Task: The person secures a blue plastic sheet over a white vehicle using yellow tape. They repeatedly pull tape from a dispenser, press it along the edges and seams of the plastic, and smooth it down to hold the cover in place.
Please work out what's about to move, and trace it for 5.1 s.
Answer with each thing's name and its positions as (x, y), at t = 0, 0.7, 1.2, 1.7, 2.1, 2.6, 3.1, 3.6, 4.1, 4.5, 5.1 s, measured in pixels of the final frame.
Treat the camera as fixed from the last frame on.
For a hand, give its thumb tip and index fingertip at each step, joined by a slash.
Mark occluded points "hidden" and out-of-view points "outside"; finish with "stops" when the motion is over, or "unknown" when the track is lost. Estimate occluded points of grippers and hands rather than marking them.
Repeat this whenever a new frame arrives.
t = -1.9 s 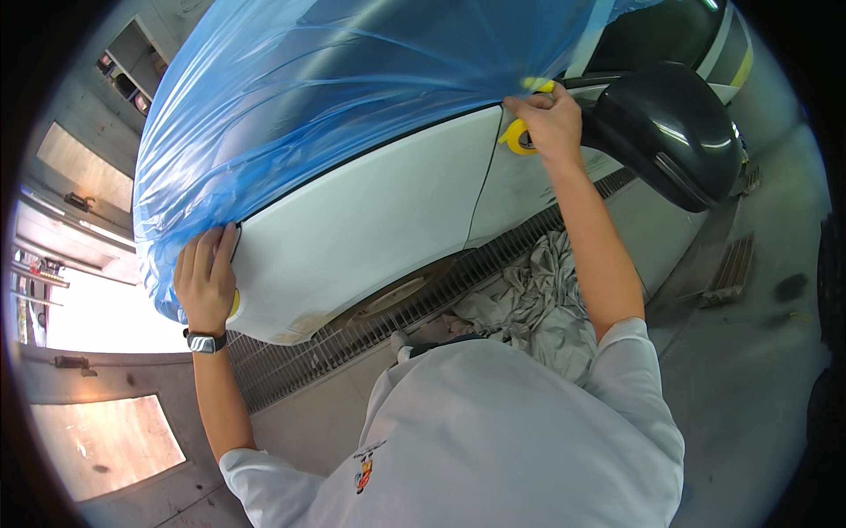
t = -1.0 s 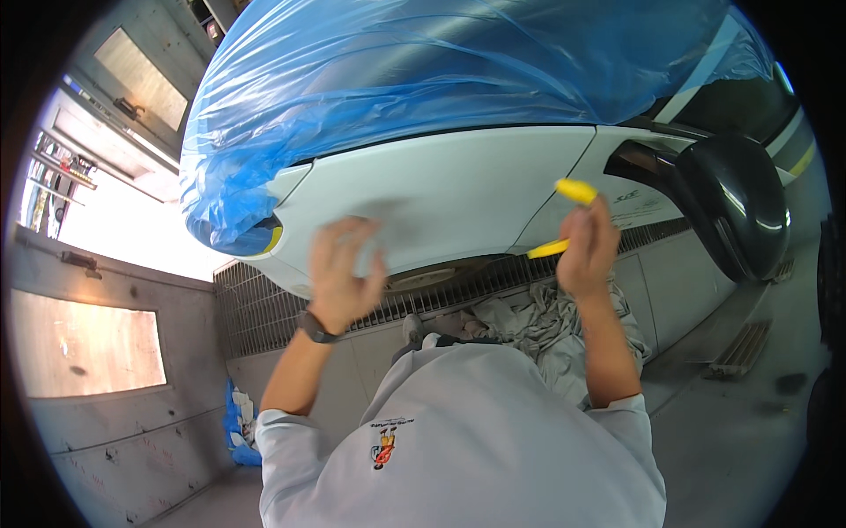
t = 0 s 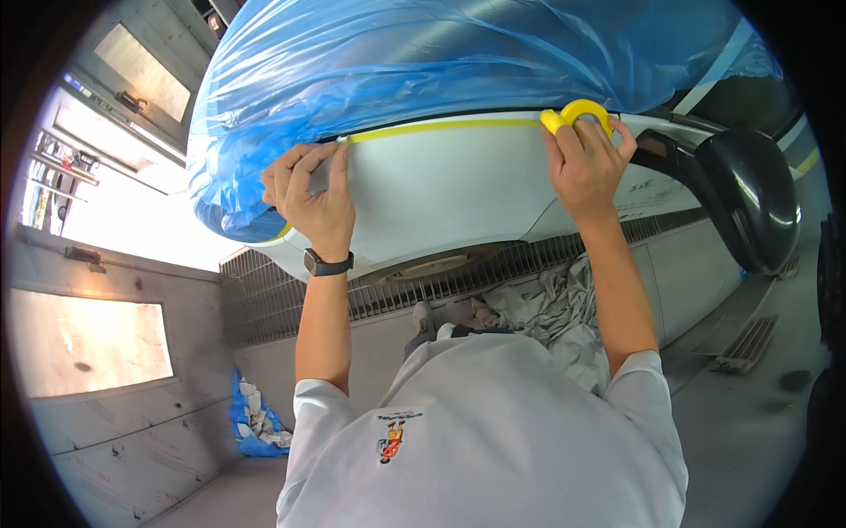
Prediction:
yellow masking tape roll: (586, 123) (577, 124) (574, 123) (571, 124) (570, 132) (659, 139) (645, 130) (657, 138) (674, 143) (638, 232) (567, 254)
left hand: (345, 150)/(335, 149) (344, 143)/(328, 139) (393, 182)/(394, 149) (408, 187)/(401, 137) (471, 181)/(475, 123) (461, 178)/(465, 122) (523, 177)/(535, 120) (600, 178)/(610, 119) (612, 181)/(622, 123) (591, 186)/(602, 123) (388, 192)/(348, 140)
right hand: (539, 126)/(555, 134) (527, 116)/(551, 129) (526, 115)/(550, 128) (523, 115)/(544, 127) (528, 135)/(550, 136) (625, 129)/(639, 127) (614, 114)/(623, 118) (631, 126)/(635, 128) (641, 125)/(647, 131) (623, 226)/(622, 214) (558, 254)/(559, 248)

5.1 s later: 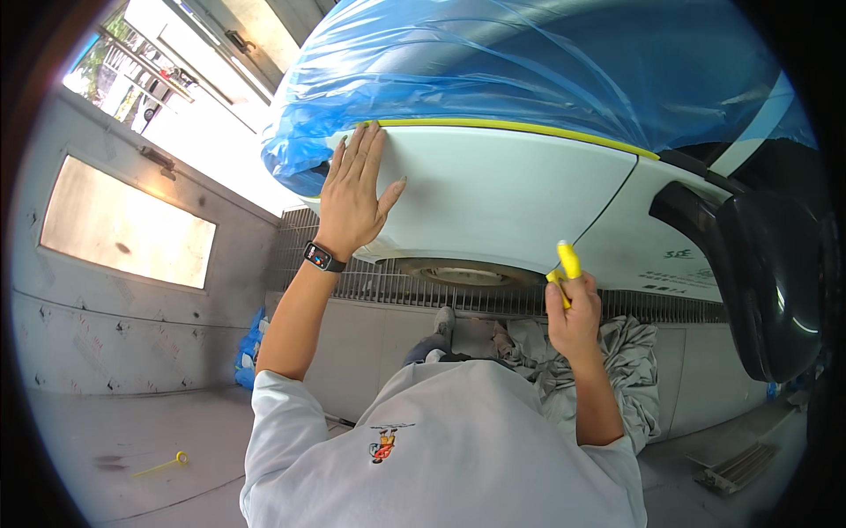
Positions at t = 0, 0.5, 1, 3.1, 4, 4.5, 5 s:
yellow masking tape roll: (559, 289) (491, 204) (376, 83) (395, 133) (397, 111) (401, 107) (376, 113)
blue plastic sheet: (516, 73) (468, 60) (397, 62) (312, 108) stops
left hand: (405, 182)/(380, 130) (316, 164)/(304, 158) (311, 173)/(308, 170) (354, 170)/(348, 173) (350, 154)/(341, 161) (409, 180)/(382, 145) (423, 180)/(396, 137)
right hand: (550, 286)/(553, 282) (461, 229)/(456, 217) (378, 118)/(360, 122) (400, 160)/(376, 163) (396, 138)/(382, 135) (398, 129)/(388, 128) (373, 141)/(377, 141)

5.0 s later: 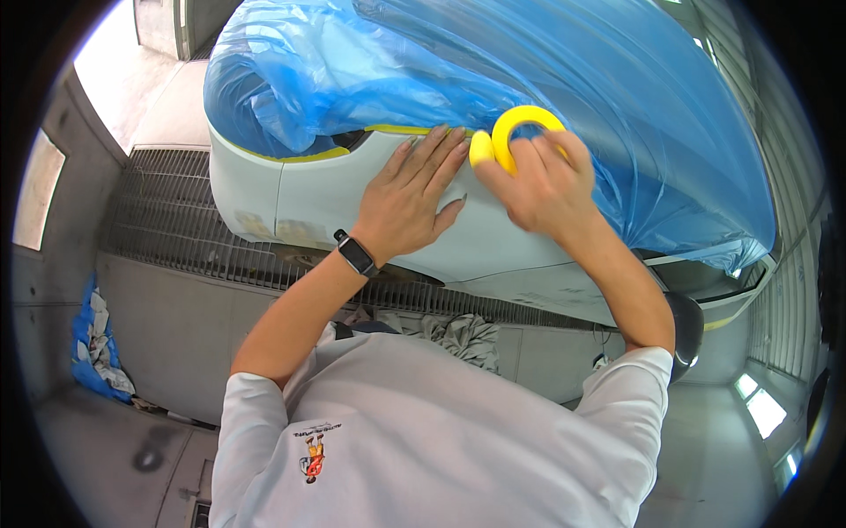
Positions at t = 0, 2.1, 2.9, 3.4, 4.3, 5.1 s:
yellow masking tape roll: (529, 140) (292, 226) (273, 189) (246, 202) (271, 135) (304, 156)
blue plastic sheet: (516, 82) (410, 66) (488, 115) (490, 91) (509, 95) (511, 107)
left hand: (458, 199)/(463, 143) (266, 164)/(286, 152) (292, 162)/(324, 193) (312, 135)/(348, 157) (308, 124)/(339, 128) (346, 145)/(366, 139)
right hand: (500, 162)/(501, 162) (276, 197)/(289, 198) (289, 159)/(299, 163) (282, 176)/(267, 170) (273, 108)/(304, 117) (327, 135)/(336, 159)

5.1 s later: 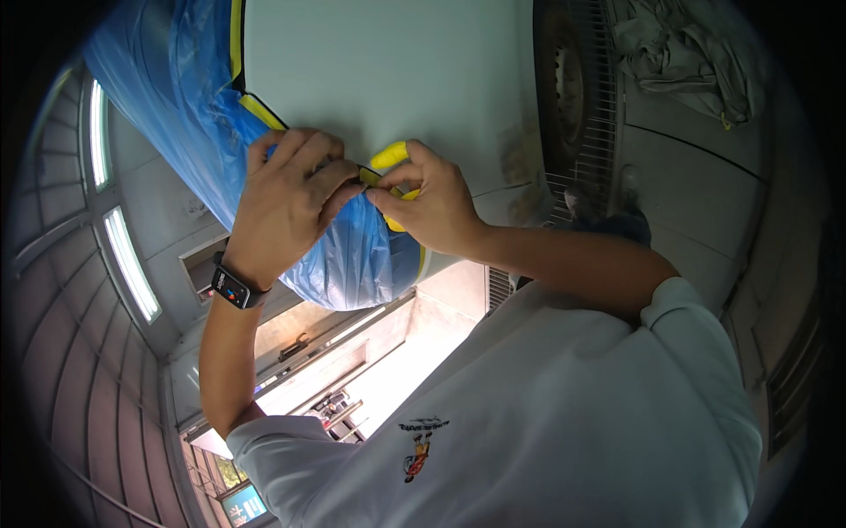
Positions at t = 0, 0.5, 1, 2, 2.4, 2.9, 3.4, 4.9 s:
yellow masking tape roll: (400, 211) (401, 206) (402, 201) (393, 173) (402, 162) (441, 181) (411, 231) (426, 170)
blue plastic sheet: (198, 132) (202, 117) (208, 120) (208, 111) (222, 120) (226, 134) stops
left hand: (356, 193)/(343, 176) (332, 205)/(320, 193) (345, 213)/(337, 196) (322, 184)/(310, 155) (357, 222)/(360, 185) (399, 230)/(387, 180) (387, 247)/(371, 220) (369, 231)/(364, 186)
right hand: (370, 199)/(394, 176) (370, 204)/(385, 170) (369, 215)/(378, 170) (360, 186)/(376, 151) (366, 181)/(390, 131) (418, 154)/(438, 146) (402, 273)/(397, 228) (402, 195)/(408, 182)

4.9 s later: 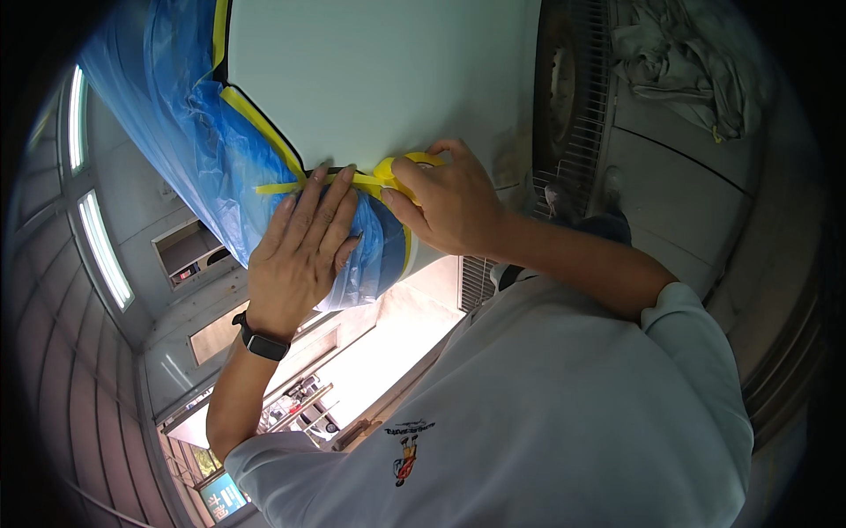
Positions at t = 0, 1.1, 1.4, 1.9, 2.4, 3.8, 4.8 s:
yellow masking tape roll: (416, 173) (437, 240) (425, 255) (418, 278) (401, 237) (401, 254) (425, 266)
blue plastic sheet: (205, 132) (205, 132) (205, 132) (205, 132) (205, 132) (207, 136) (224, 146)
left hand: (353, 235)/(350, 187) (356, 261)/(335, 209) (382, 255)/(381, 241) (366, 234)/(359, 212) (360, 210)/(349, 209) (371, 204)/(359, 185) (397, 273)/(393, 222)
right hand: (389, 198)/(397, 184) (423, 265)/(416, 227) (414, 281)/(414, 249) (415, 285)/(414, 257) (390, 253)/(392, 259) (398, 258)/(412, 266) (405, 241)/(412, 261)

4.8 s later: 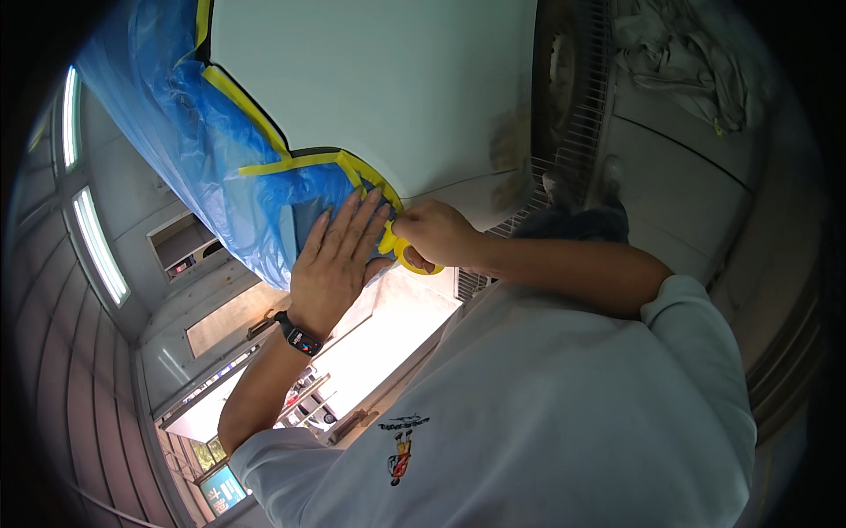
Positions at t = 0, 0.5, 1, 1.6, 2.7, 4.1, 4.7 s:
yellow masking tape roll: (419, 253) (442, 254) (469, 258) (444, 244) (378, 46) (488, 115) (409, 95)
left hand: (390, 261)/(385, 208) (396, 266)/(400, 219) (449, 279)/(439, 246) (378, 283)/(381, 285) (376, 262)/(365, 284) (391, 196)/(378, 251) (416, 266)/(417, 262)
right hand: (398, 228)/(405, 249) (435, 230)/(429, 248) (473, 278)/(472, 252) (453, 266)/(446, 258) (398, 72)/(405, 59) (509, 122)/(509, 107) (434, 115)/(421, 103)

